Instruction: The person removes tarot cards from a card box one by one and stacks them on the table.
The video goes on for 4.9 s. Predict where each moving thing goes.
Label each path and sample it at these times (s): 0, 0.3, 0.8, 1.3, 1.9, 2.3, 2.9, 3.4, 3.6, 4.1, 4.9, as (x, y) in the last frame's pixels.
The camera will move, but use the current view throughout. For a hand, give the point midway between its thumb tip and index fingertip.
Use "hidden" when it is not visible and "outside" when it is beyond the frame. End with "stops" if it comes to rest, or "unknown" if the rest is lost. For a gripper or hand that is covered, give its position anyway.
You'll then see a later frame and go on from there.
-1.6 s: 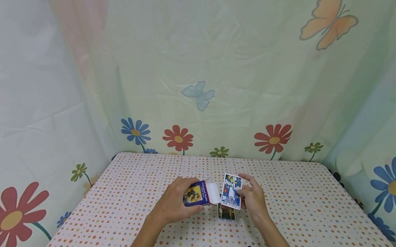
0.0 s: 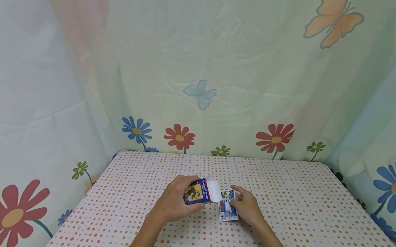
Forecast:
right hand: (241, 193) (241, 195) (239, 196) (239, 197) (239, 197) (240, 193) (238, 184) (235, 181) (232, 182) (230, 183) (222, 190)

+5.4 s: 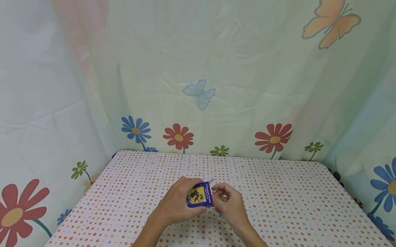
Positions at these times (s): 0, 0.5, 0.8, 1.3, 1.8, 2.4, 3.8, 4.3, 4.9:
white tarot card with red-winged angel: hidden hidden hidden (212, 191) (214, 192) (216, 192) (217, 189) (218, 189) (220, 188)
right hand: (221, 194) (221, 194) (221, 193) (222, 194) (222, 192) (226, 190) (233, 185) (235, 183) (238, 182)

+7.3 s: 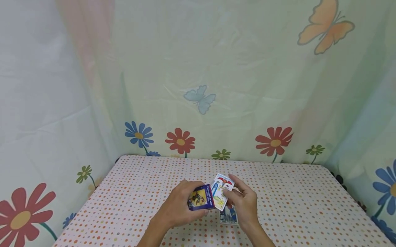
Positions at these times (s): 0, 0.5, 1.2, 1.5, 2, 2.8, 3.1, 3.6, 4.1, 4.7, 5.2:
white tarot card with red-winged angel: (222, 191) (222, 192) (221, 191) (222, 190) (226, 190) (233, 196) (232, 199) (229, 206) (229, 209) stops
right hand: (235, 181) (234, 184) (236, 183) (237, 182) (242, 182) (248, 187) (246, 191) (243, 197) (241, 198) (240, 200) (240, 202)

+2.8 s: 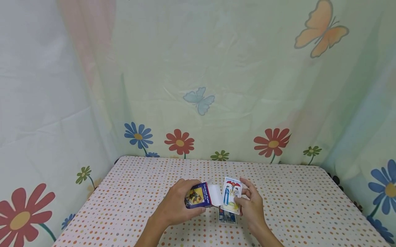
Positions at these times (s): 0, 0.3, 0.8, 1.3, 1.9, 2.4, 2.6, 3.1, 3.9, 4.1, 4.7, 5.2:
white tarot card with red-winged angel: (231, 196) (230, 199) (227, 206) (227, 208) (226, 210) (225, 211) (226, 211) (226, 211) (227, 209) (223, 213) stops
right hand: (246, 187) (245, 191) (241, 197) (240, 199) (238, 200) (238, 203) (240, 203) (240, 203) (240, 202) (241, 196) (235, 186) (233, 183)

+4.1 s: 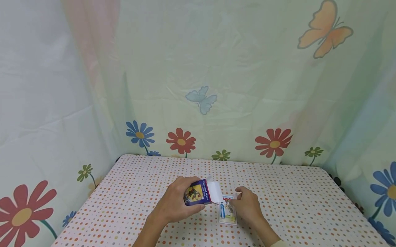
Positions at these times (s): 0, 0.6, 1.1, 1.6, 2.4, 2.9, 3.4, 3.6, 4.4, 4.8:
right hand: (242, 196) (236, 185) (234, 183) (221, 185) (216, 191) (218, 193) stops

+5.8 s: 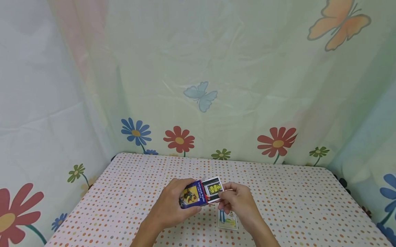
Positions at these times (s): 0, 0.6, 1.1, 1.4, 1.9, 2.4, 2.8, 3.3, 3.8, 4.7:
black tarot card with yellow pentacles: (212, 191) (216, 188) (217, 187) (217, 189) (215, 189) (214, 189) (215, 189) (220, 191) (226, 197) (228, 206)
right hand: (227, 192) (234, 186) (237, 181) (237, 179) (229, 181) (228, 180) (229, 180) (232, 181) (237, 186) (238, 197)

